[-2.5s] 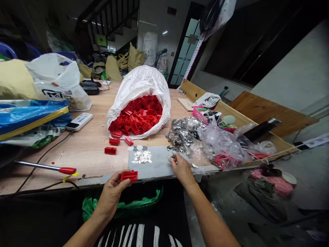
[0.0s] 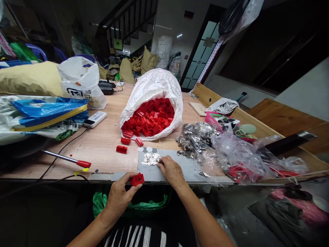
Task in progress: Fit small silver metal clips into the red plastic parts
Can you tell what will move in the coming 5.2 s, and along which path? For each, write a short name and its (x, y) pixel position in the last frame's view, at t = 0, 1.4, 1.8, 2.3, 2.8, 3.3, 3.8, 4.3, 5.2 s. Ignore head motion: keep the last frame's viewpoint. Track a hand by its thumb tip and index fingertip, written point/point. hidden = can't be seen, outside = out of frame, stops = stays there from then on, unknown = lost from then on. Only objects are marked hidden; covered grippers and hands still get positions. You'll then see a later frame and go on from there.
red plastic part: (137, 180) (141, 178) (142, 180) (141, 183) (140, 173) (141, 171) (141, 171) (139, 173) (144, 190)
small yellow-handled screwdriver: (161, 162) (158, 171) (157, 175) (155, 177) (154, 174) (152, 177) (147, 177) (154, 176) (157, 175)
left hand: (141, 184)/(140, 176) (144, 182)/(142, 176) (144, 184)/(143, 175) (145, 186)/(145, 177) (141, 177)/(143, 166) (142, 176)/(147, 166) (142, 176)/(147, 166) (142, 173)/(142, 169) (145, 186)/(143, 191)
right hand: (160, 163)/(160, 163) (150, 172)/(151, 175) (149, 174)/(151, 178) (146, 178)/(151, 181) (154, 176)/(150, 172) (152, 178)/(148, 178) (150, 178)/(146, 177) (155, 179)/(149, 173) (158, 174)/(152, 175)

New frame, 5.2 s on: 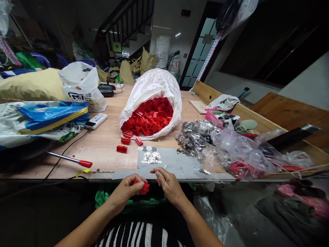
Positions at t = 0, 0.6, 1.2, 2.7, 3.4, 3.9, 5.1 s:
red plastic part: (122, 149) (122, 149) (127, 152) (142, 180) (143, 181) (140, 176) (142, 179)
small yellow-handled screwdriver: (156, 172) (170, 163) (176, 163) (153, 178) (152, 178) (156, 174) (159, 170)
left hand: (144, 183)/(142, 188) (136, 193)/(138, 188) (127, 152)/(129, 149) (142, 181)/(147, 175) (141, 182)/(147, 176) (141, 178)/(144, 172) (140, 182)/(145, 175)
right hand: (156, 172)/(151, 172) (169, 164)/(168, 164) (172, 161)/(172, 162) (152, 177)/(147, 178) (152, 176)/(147, 178) (149, 171)/(149, 175) (151, 173)/(153, 174)

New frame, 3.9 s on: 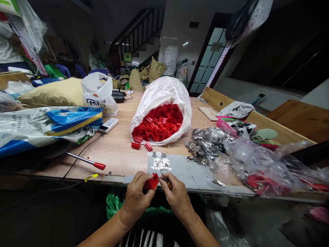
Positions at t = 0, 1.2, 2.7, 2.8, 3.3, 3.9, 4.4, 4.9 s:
red plastic part: (152, 183) (153, 186) (158, 200) (157, 195) (151, 180) (149, 179) (150, 179) (152, 182)
small yellow-handled screwdriver: (168, 183) (170, 179) (171, 189) (171, 187) (174, 168) (173, 173) (164, 183) (163, 188)
left hand: (152, 185)/(156, 179) (151, 189)/(156, 182) (159, 208)/(160, 197) (158, 201)/(157, 191) (152, 185)/(150, 177) (151, 182)/(150, 173) (150, 179)/(151, 166) (152, 181)/(154, 170)
right hand: (161, 179)/(160, 182) (163, 181)/(164, 183) (166, 202)/(163, 191) (164, 196)/(162, 188) (172, 170)/(172, 170) (169, 174)/(168, 173) (158, 184)/(156, 184) (159, 193)/(156, 190)

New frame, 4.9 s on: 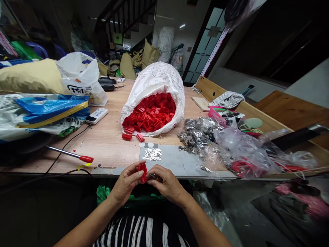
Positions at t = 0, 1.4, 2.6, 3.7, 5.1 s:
left hand: (143, 171)/(145, 160) (147, 173)/(150, 162) (147, 173)/(149, 162) (146, 175)/(147, 166) (141, 169)/(145, 170)
right hand: (150, 182)/(146, 179) (155, 174)/(151, 173) (154, 174)/(150, 173) (156, 173)/(151, 170) (151, 178)/(147, 173)

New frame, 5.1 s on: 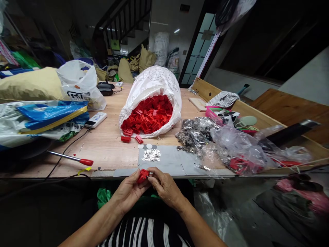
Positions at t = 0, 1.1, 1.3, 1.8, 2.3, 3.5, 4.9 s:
red plastic part: (139, 139) (139, 139) (139, 141) (136, 172) (133, 171) hidden (133, 172)
small yellow-handled screwdriver: (151, 174) (143, 139) (147, 142) (179, 154) (184, 151) (176, 155) (191, 154)
bunch of small silver metal clips: hidden hidden hidden (182, 148) (181, 149) (173, 164) (176, 162)
left hand: (140, 170)/(144, 170) (145, 191)/(148, 188) (135, 169)/(136, 161) (139, 169)/(137, 165) (134, 167)/(134, 165) unknown
right hand: (149, 177)/(145, 174) (141, 140)/(142, 139) (143, 143)/(143, 143) (179, 157)/(175, 152) (186, 153)/(182, 152) (175, 158)/(174, 155) (191, 154)/(189, 155)

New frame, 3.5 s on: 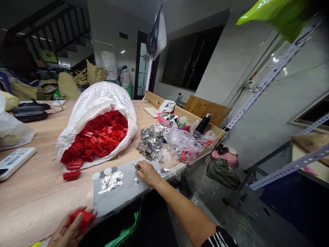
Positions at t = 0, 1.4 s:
small yellow-handled screwdriver: (138, 167) (151, 160)
right hand: (138, 171)/(136, 168) (151, 160)/(150, 162)

